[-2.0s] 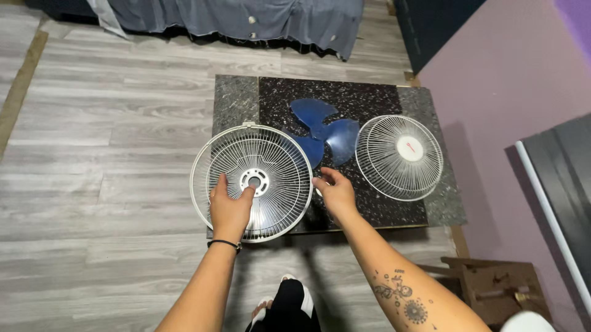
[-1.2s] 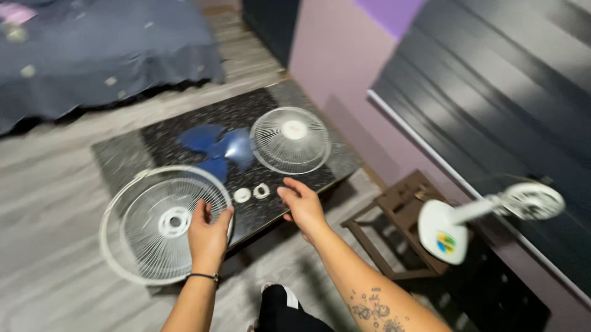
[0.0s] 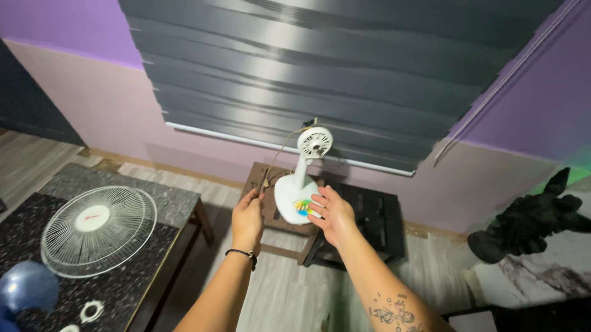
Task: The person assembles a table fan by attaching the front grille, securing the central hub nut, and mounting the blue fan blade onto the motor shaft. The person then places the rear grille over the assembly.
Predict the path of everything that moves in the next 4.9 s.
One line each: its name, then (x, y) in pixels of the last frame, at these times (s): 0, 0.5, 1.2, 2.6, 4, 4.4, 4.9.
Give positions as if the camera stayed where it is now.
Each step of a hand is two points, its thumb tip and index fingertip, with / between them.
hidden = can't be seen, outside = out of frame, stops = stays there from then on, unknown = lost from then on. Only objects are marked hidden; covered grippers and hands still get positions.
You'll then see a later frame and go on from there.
tan fan power cord: (280, 152) (280, 152) (280, 152) (305, 136) (394, 164) (406, 182) (400, 209)
left hand: (258, 198)/(257, 190) (311, 162)/(312, 158) (321, 139)/(321, 137) (306, 101)/(303, 102) (388, 151)/(388, 159) (384, 177)/(382, 182) (403, 188)/(400, 193)
right hand: (328, 188)/(319, 190) (373, 158)/(361, 161) (377, 137)/(372, 136) (325, 106)/(324, 108) (434, 163)/(432, 161) (458, 184)/(457, 180) (465, 225)/(471, 221)

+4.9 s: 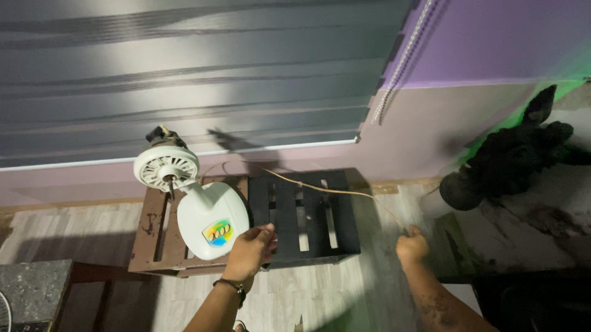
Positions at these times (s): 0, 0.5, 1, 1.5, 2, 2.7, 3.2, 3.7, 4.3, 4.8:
tan fan power cord: (332, 191) (295, 183) (295, 183) (295, 183) (295, 183) (295, 183) (295, 183) hidden hidden hidden
left hand: (271, 228)/(274, 232) (223, 242)/(216, 236) (50, 314)/(71, 285) outside unknown
right hand: (405, 229)/(412, 217) (335, 241)/(349, 227) (199, 299)/(221, 272) outside outside outside unknown

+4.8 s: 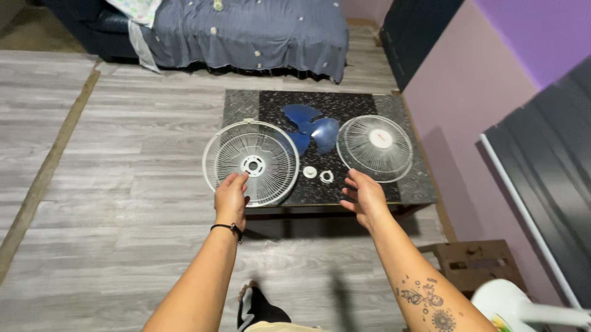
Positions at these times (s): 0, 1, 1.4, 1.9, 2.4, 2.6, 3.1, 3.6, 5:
white wire rear grille with open hub: (251, 164) (251, 164) (255, 164) (255, 167) (255, 168) (256, 168) (262, 154) (270, 154) (336, 186)
left hand: (247, 170)/(239, 169) (211, 162)/(200, 165) (213, 167)/(198, 172) (216, 168)/(208, 171) (214, 169)/(212, 173) (213, 168)/(210, 171) (213, 155)/(209, 157) (212, 149)/(211, 146) (285, 148)/(286, 145)
right hand: (351, 169)/(348, 170) (305, 160)/(305, 159) (303, 155)/(306, 155) (303, 159)/(302, 160) (304, 164)/(302, 164) (306, 164)/(303, 165) (318, 157)/(316, 154) (332, 167)/(332, 163) (390, 241)/(396, 235)

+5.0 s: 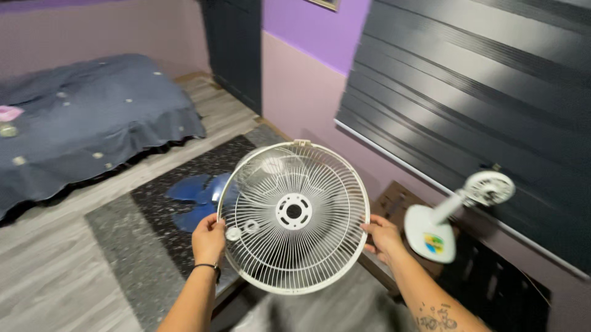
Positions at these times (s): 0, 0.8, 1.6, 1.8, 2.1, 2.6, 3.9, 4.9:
white wire rear grille with open hub: (294, 215) (433, 227) (492, 224) (493, 220) (493, 221) (499, 216) (492, 200) (491, 200)
left hand: (224, 215)/(222, 211) (362, 206)/(360, 202) (422, 187)/(417, 184) (423, 185)/(420, 181) (420, 190)/(419, 185) (423, 196)/(423, 190) (423, 189)/(424, 185) (425, 188)/(424, 185)
right hand: (362, 225)/(361, 217) (508, 267)/(508, 258) (569, 283)/(571, 276) (567, 282)/(569, 275) (567, 280)/(568, 274) (566, 267)/(569, 261) (546, 241)/(550, 232) (542, 239)/(544, 232)

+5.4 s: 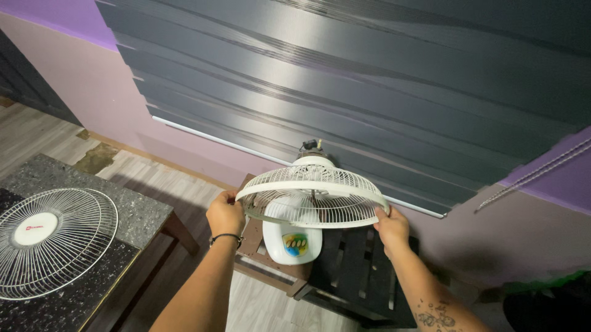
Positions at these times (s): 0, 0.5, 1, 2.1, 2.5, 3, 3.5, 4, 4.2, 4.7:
left hand: (239, 200)/(237, 195) (239, 203)/(237, 196) (243, 206)/(232, 195) (267, 258)/(240, 235) (258, 260)/(227, 243) (137, 284)/(117, 273) outside outside outside outside
right hand: (376, 208)/(375, 201) (376, 204)/(375, 196) (372, 209)/(392, 197) (376, 246)/(398, 229) (359, 246)/(365, 238) (257, 237)/(258, 230) (113, 256)/(124, 241) outside outside outside

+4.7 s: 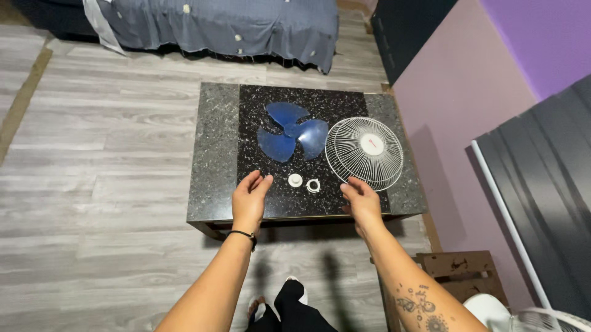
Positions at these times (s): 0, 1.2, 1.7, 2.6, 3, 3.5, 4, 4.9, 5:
white plastic ring lock nut: (313, 185) (312, 183) (311, 187) (320, 174) (337, 168) (379, 199) (421, 248) outside outside
left hand: (270, 176)/(259, 169) (297, 185)/(287, 181) (298, 189)/(289, 186) (299, 172)/(307, 177) (315, 164)/(333, 165) (357, 182)/(377, 184) (403, 226)/(421, 231) outside outside
right hand: (342, 184)/(346, 177) (310, 189)/(321, 174) (308, 194)/(315, 178) (318, 181)/(327, 165) (334, 179)/(346, 156) (368, 209)/(396, 189) (404, 256)/(442, 245) outside outside

